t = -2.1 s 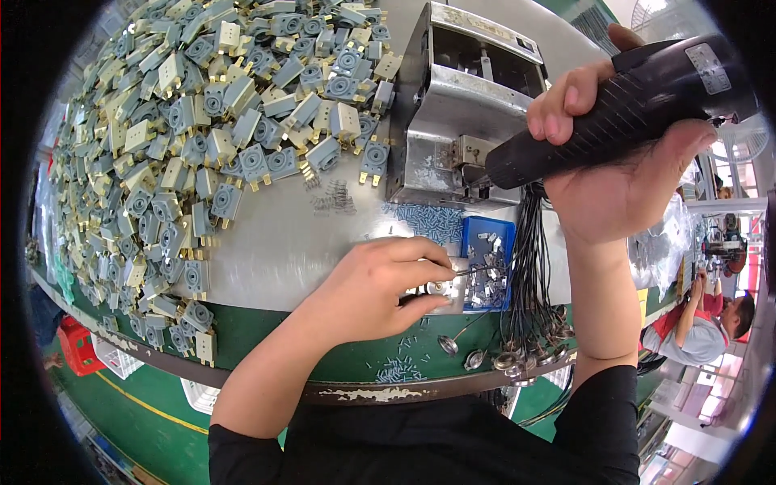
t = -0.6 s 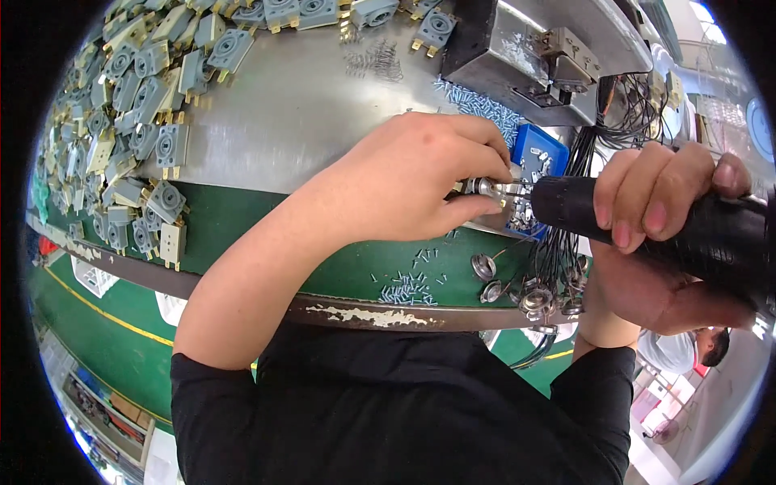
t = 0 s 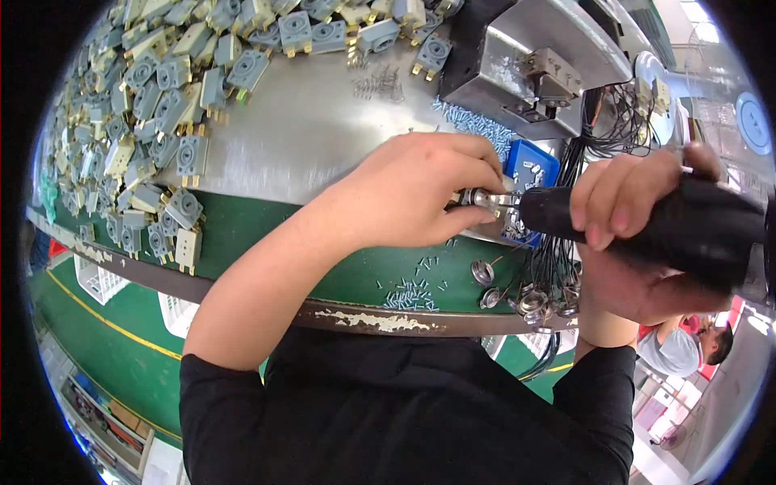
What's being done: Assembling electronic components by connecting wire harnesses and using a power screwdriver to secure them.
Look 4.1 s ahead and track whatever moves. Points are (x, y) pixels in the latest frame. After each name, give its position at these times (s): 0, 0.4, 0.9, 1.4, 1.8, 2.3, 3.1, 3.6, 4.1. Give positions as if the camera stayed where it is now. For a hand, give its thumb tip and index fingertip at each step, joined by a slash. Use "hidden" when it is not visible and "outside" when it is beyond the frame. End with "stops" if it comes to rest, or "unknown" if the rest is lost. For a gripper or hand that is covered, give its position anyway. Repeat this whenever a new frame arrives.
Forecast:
black electric screwdriver: (655, 223) (690, 109) (688, 113) (690, 106) (684, 151) (651, 156) (641, 188) (647, 188) (658, 106)
thermostat switch with metal disc and wire: (475, 199) (469, 202) (466, 200) (469, 199) (475, 198) (474, 199) (468, 196) (465, 196) (483, 217)
left hand: (478, 215)/(495, 188) (474, 222)/(489, 194) (472, 220)/(488, 193) (475, 218)/(490, 191) (477, 218)/(489, 185) (483, 216)/(482, 189) (480, 219)/(483, 191) (479, 218)/(485, 190) (483, 229)/(495, 205)

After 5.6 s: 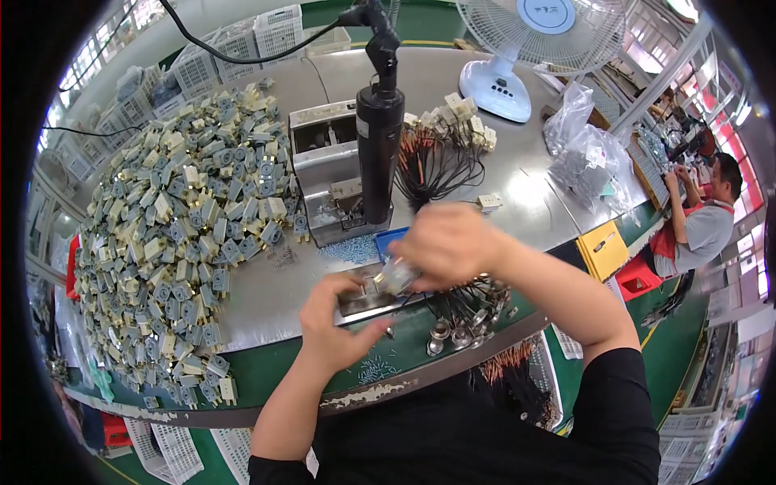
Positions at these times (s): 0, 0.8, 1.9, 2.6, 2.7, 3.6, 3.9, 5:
round metal disc on black wire: (434, 347) (434, 347) (434, 347) (453, 311) (426, 314) (357, 293) (361, 283) (363, 291)
left hand: (392, 308)/(357, 293) (401, 345)/(389, 332) (391, 323)/(383, 313) (459, 313)/(457, 282) (460, 319)/(450, 298) (348, 263)/(350, 293) (362, 265)/(367, 275) (386, 298)/(360, 282)
right hand: (410, 274)/(405, 250) (454, 207)/(474, 210) (477, 253)/(455, 242) (436, 259)/(430, 236) (429, 256)/(423, 234) (391, 281)/(378, 275) (391, 260)/(383, 254) (385, 269)/(391, 264)

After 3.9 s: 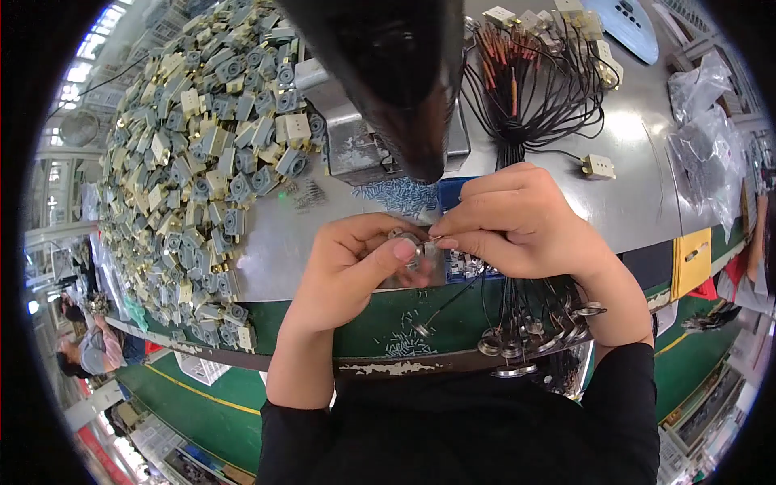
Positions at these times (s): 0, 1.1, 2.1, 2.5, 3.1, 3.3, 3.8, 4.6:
round metal disc on black wire: (406, 242) (407, 254) (392, 193) (419, 227) (417, 207) (412, 200) (471, 208) (503, 183)
left hand: (404, 239)/(414, 243) (433, 287)/(399, 257) (392, 208)/(381, 190) (397, 229)/(429, 221) (416, 226)/(413, 204) (421, 219)/(408, 197) (354, 208)/(340, 190) (266, 335)/(238, 330)
right hand: (449, 241)/(439, 233) (437, 258)/(448, 253) (440, 215)/(413, 195) (462, 238)/(433, 222) (455, 218)/(423, 199) (452, 221)/(421, 200) (487, 231)/(462, 199) (499, 209)/(495, 180)

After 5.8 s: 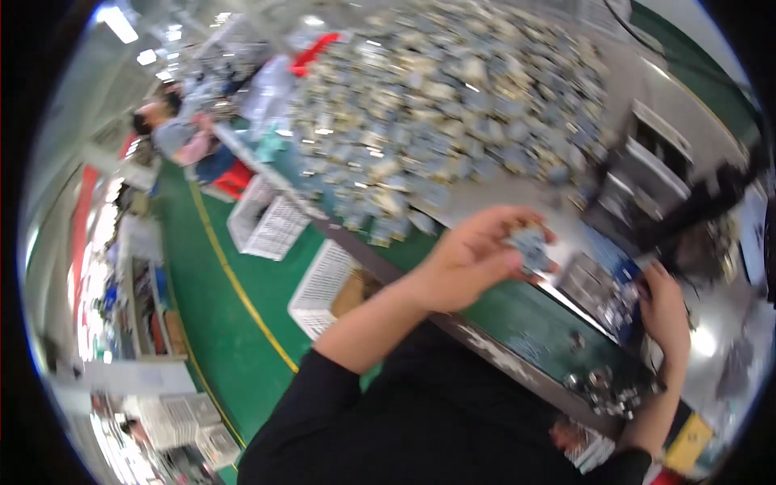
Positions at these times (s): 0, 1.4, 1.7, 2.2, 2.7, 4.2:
round metal disc on black wire: (635, 289) (624, 309) (638, 315) (627, 312) (628, 310) (625, 297)
grey and cream switch housing: (529, 249) (596, 285) stops
left hand: (522, 260)/(539, 213) (579, 300)/(600, 282) (577, 299)/(591, 286) (559, 220)/(565, 212) (560, 194)/(564, 187) (590, 219)/(593, 213)
right hand: (645, 293)/(645, 284) (636, 299)/(639, 288) (639, 305)/(640, 296) (642, 314)/(637, 304) (639, 313)/(635, 302) (627, 294)/(625, 277)

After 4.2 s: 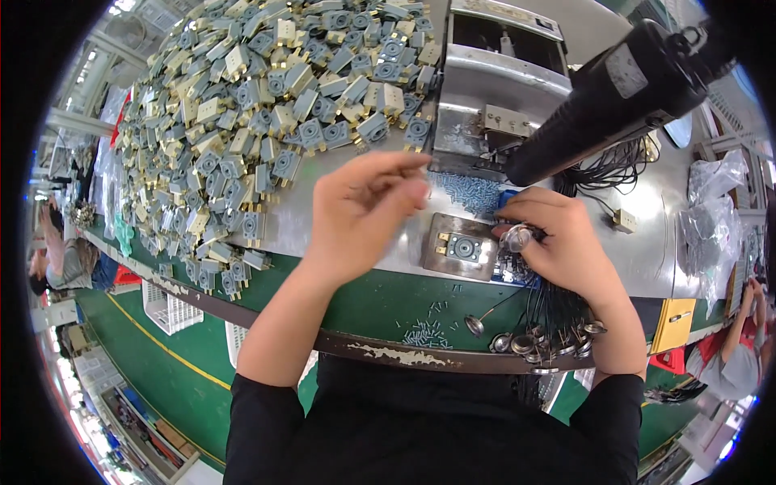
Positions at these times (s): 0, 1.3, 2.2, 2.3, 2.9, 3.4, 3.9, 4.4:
round metal disc on black wire: (517, 238) (514, 224) (489, 224) (476, 232) (462, 244) stops
left hand: (418, 175)/(419, 166) (466, 267)/(462, 244) (480, 246)/(484, 210) (470, 254)/(471, 220) (456, 265)/(465, 231) (463, 264)/(465, 228) (460, 267)/(466, 229) (467, 263)/(473, 234)
right hand: (518, 232)/(506, 214) (537, 234)/(534, 218) (522, 231)/(512, 217) (518, 239)/(504, 228) (508, 247)/(488, 235) (507, 247)/(488, 236) (509, 252)/(487, 244) (512, 256)/(489, 244)

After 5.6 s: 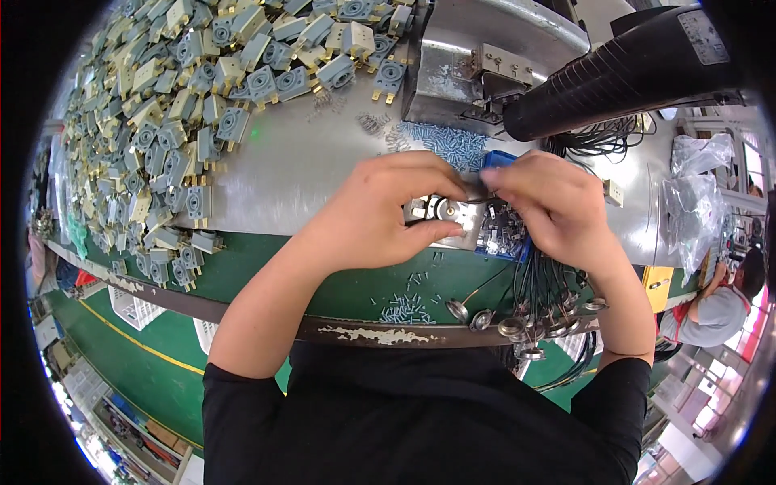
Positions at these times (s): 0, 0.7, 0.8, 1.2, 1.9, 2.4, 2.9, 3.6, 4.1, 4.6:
black electric screwdriver: (624, 73) (624, 73) (624, 73) (624, 73) (624, 73) (653, 45) (651, 27) (650, 19) (621, 183) (618, 200)
right hand: (507, 207)/(492, 190) (496, 207)/(481, 200) (494, 200)/(480, 182) (480, 200)/(472, 165) (550, 184)/(570, 163) unknown

